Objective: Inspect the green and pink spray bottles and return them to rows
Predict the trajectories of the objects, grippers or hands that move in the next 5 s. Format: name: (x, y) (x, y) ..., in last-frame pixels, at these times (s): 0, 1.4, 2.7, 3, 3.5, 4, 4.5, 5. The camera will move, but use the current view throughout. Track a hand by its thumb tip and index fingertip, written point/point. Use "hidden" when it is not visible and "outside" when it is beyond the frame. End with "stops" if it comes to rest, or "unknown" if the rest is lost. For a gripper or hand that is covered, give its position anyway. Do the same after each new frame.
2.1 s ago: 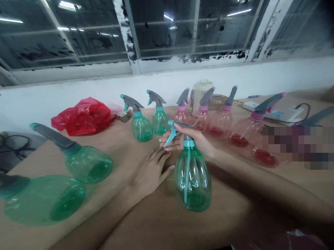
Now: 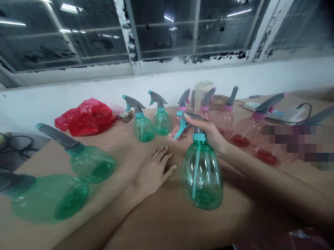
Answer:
green spray bottle: (201, 168) (116, 147) (119, 140) stops
green spray bottle: (143, 125) (143, 125) (141, 128) (145, 133) (188, 150) (210, 157) (200, 152) (206, 165)
left hand: (174, 167)/(171, 155) (188, 189)/(184, 176) (180, 176)/(177, 162) (180, 178)/(177, 164) (191, 195)/(194, 189) (178, 170)/(180, 167) (174, 168)/(176, 166) (170, 164)/(169, 154)
right hand: (186, 116)/(178, 127) (83, 138)/(94, 131) (131, 124)/(143, 118) (134, 129)/(148, 124) (180, 153)/(190, 141) (204, 141)/(200, 121) (193, 115)/(184, 114) (197, 126)/(188, 136)

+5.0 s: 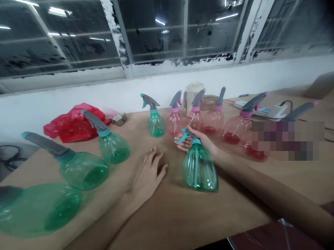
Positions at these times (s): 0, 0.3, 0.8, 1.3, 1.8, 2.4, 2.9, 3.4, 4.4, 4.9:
green spray bottle: (199, 164) (201, 168) (206, 187) (208, 191) (207, 199) (207, 198) (207, 197) (206, 195) (206, 196) (188, 157)
right hand: (189, 127)/(181, 137) (193, 124)/(179, 139) (185, 133)/(179, 146) (183, 136)/(174, 148) (184, 139)/(176, 154) (185, 138)/(178, 150) (191, 136)/(177, 146) (188, 138)/(178, 149) (183, 143)/(181, 152) (180, 147)/(170, 135)

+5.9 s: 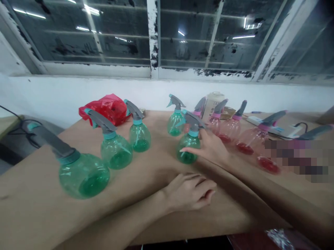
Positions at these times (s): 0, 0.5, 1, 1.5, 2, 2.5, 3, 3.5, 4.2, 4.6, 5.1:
green spray bottle: (189, 144) (160, 127) (158, 125) stops
green spray bottle: (176, 120) (176, 120) (176, 120) (175, 121) (181, 131) (203, 149) (201, 148) (222, 166) (221, 178) (228, 184) (225, 182)
left hand: (211, 191)/(213, 188) (208, 190)/(206, 187) (204, 187)/(204, 184) (203, 185)/(204, 182) (203, 184)/(204, 181) (205, 183)/(205, 178) (200, 178)/(202, 180) (191, 162)/(190, 161) (184, 153)/(182, 152) (185, 154)/(184, 153) (185, 155)/(183, 153)
right hand: (182, 150)/(195, 133) (150, 128)/(164, 117) (159, 124)/(167, 118) (173, 118)/(180, 117) (179, 130)/(188, 123) (209, 143)/(212, 128) (196, 131)/(191, 126) (215, 143)/(206, 133) (208, 137)/(199, 143) (212, 135)/(205, 145) (215, 132)/(202, 143)

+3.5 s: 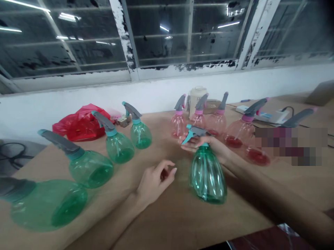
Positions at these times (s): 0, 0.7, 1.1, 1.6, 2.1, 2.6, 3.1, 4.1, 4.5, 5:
green spray bottle: (207, 169) (209, 182) (215, 187) (212, 186) (216, 191) (218, 190) (222, 193) (218, 195) (217, 196) (223, 195)
left hand: (173, 170)/(173, 169) (167, 160)/(166, 158) (168, 162)/(167, 159) stops
right hand: (196, 146)/(186, 136) (190, 140)/(181, 147) (193, 137)/(187, 148) (196, 133)/(184, 147) (195, 137)/(192, 149) (201, 131)/(187, 147) (204, 137)/(197, 149) (202, 137)/(194, 151) (204, 137)/(185, 145) (205, 141)/(199, 159)

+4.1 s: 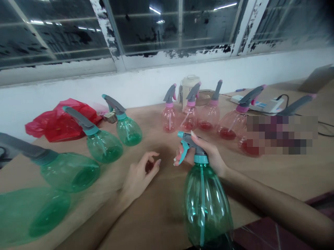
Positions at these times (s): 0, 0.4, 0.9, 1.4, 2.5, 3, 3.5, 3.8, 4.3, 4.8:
green spray bottle: (207, 199) (206, 199) (211, 202) (200, 156) (164, 132) (147, 123) (148, 120) stops
pink spray bottle: (169, 116) (169, 116) (169, 116) (169, 116) (169, 116) (169, 116) (169, 116) (168, 119) (168, 124) (163, 162)
left hand: (158, 162)/(158, 158) (158, 162)/(158, 158) (158, 162)/(158, 159) (160, 163)/(159, 159) (175, 192)/(173, 185) (176, 194)/(173, 187) (176, 193)/(172, 187) (174, 190)/(173, 184) (168, 179)/(168, 175) (148, 168)/(144, 153)
right hand: (191, 133)/(182, 149) (193, 133)/(173, 143) (193, 138)/(186, 160) (195, 142)/(188, 130) (158, 146)/(170, 129) (135, 131)/(152, 124) unknown

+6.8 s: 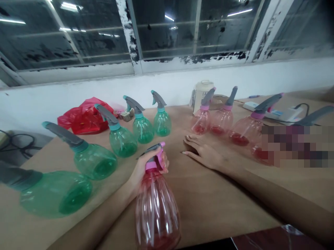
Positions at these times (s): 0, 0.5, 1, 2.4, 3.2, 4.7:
pink spray bottle: (157, 203) (159, 197) (155, 205) (157, 195) (159, 196) (150, 182)
left hand: (161, 147)/(164, 157) (157, 144)/(170, 152) (159, 145)/(164, 156) (155, 144)/(169, 152) (157, 143)/(170, 152) (144, 137)/(155, 142)
right hand: (185, 154)/(184, 141) (185, 155)/(185, 141) (186, 157)/(185, 142) (186, 157)/(184, 142) (187, 156)/(184, 142) (145, 226)/(155, 167)

